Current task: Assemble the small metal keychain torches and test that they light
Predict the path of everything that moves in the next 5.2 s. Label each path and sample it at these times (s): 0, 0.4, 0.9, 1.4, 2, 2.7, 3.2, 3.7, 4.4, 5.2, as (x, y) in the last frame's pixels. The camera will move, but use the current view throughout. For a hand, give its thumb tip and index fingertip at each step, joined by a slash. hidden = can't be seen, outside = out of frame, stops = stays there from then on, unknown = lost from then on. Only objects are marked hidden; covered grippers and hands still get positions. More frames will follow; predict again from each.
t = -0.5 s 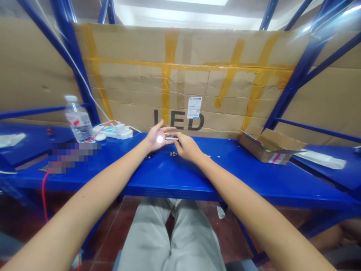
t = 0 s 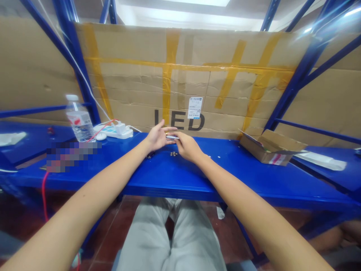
left hand: (164, 120)/(177, 128) (164, 120)/(177, 129) (164, 120)/(177, 128) (164, 120)/(177, 128) (176, 130)/(177, 135) (171, 145)/(170, 144) (170, 144)/(168, 143) (154, 155)/(161, 146) (182, 146)/(185, 133) (168, 151)/(172, 153)
right hand: (176, 140)/(170, 135) (175, 141)/(168, 136) (176, 141)/(168, 136) (176, 140)/(168, 136) (180, 137)/(177, 132) (184, 145)/(180, 146) (188, 145)/(183, 144) (189, 141)/(185, 141) (177, 139)/(178, 141) (183, 142)/(184, 143)

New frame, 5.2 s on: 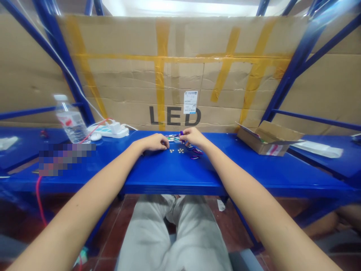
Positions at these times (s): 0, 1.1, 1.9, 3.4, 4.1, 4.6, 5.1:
left hand: (165, 148)/(169, 149) (157, 147)/(159, 148) (166, 138)/(169, 139) (163, 146)/(163, 148) (165, 148)/(166, 149) (165, 148)/(166, 149) (170, 138)/(171, 136)
right hand: (179, 138)/(181, 139) (175, 144)/(175, 143) (179, 140)/(173, 139) stops

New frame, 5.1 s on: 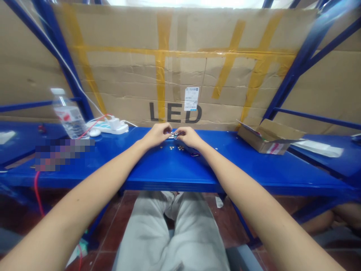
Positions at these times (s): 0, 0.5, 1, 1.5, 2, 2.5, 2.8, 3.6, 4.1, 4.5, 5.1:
purple keychain torch body: (175, 133) (177, 131) (179, 131) (178, 132) (177, 132) (177, 133) (177, 133) (177, 132) (175, 132) (167, 130) (169, 127)
left hand: (169, 135)/(171, 133) (176, 133)/(179, 131) (161, 145)/(164, 146) (159, 148)/(159, 148) (165, 137)/(165, 138) (173, 135)/(173, 135) (173, 135)/(172, 135) (173, 134)/(175, 132) (177, 134)/(176, 134) (166, 124)/(169, 123) (172, 130)/(173, 129)
right hand: (178, 138)/(173, 136) (177, 136)/(173, 134) (179, 135)/(175, 132) (178, 136)/(174, 134) (178, 136)/(174, 134) (178, 137)/(172, 134) (177, 137)/(172, 134) (178, 137)/(174, 134) (173, 139)/(171, 131) (194, 138)/(191, 136) (190, 129)/(190, 129)

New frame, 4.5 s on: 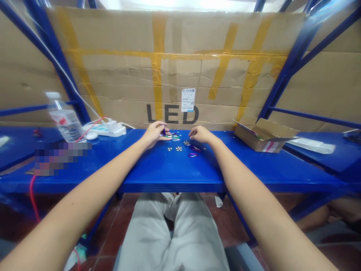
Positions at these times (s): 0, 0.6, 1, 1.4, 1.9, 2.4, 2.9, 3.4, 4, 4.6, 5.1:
purple keychain torch body: (165, 131) (167, 128) (174, 132) (173, 132) (174, 134) stops
torch end cap with keychain: (190, 136) (187, 130) (177, 132) (177, 133) stops
left hand: (164, 125)/(167, 124) (170, 131)/(171, 130) (176, 136)/(176, 135) (175, 134)/(175, 136) (176, 136)/(175, 139) (176, 139)/(176, 141) (177, 136)/(177, 138) (177, 136)/(178, 133) (175, 136)/(176, 140) (176, 134)/(177, 137) (177, 134)/(175, 140)
right hand: (192, 138)/(189, 137) (188, 130)/(187, 130) (179, 132)/(179, 132) (180, 133)/(178, 135) (181, 136)/(181, 141) (182, 139)/(183, 140) (181, 137)/(184, 137) (181, 136)/(185, 139) (181, 138)/(183, 138) (181, 135)/(185, 139) (182, 137)/(182, 141)

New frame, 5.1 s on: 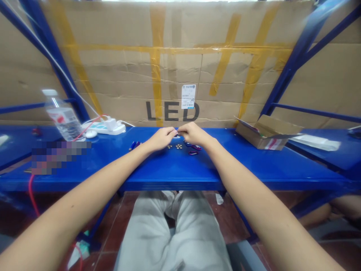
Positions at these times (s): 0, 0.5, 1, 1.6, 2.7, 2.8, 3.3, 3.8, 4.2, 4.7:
purple keychain torch body: (177, 132) (177, 132) (179, 133) (179, 133) (170, 130) (170, 129) (164, 132) stops
left hand: (177, 131)/(175, 138) (177, 136)/(175, 140) (178, 136)/(178, 138) (177, 135)/(179, 138) (172, 129)/(173, 130) (171, 129)/(172, 130) (166, 131)/(167, 131) (164, 137)/(165, 135) stops
right hand: (182, 134)/(183, 139) (181, 137)/(185, 139) (183, 135)/(185, 133) (183, 135)/(186, 131) (195, 148)/(198, 147) (195, 148)/(197, 147) (180, 132)/(177, 133) (173, 136)/(169, 138) stops

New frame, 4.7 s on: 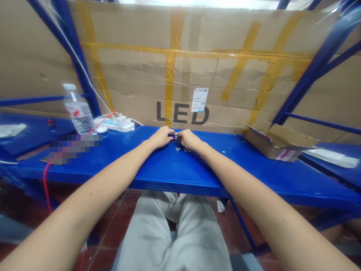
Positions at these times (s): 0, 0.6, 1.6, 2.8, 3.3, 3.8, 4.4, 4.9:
purple keychain torch body: (171, 135) (170, 134) (178, 132) (172, 136) stops
left hand: (173, 138)/(176, 137) (171, 137)/(175, 137) (181, 127)/(176, 132) (168, 114)/(182, 124) stops
right hand: (182, 139)/(176, 141) (183, 139)/(179, 139) (178, 134)/(177, 136) (176, 136)/(173, 141) stops

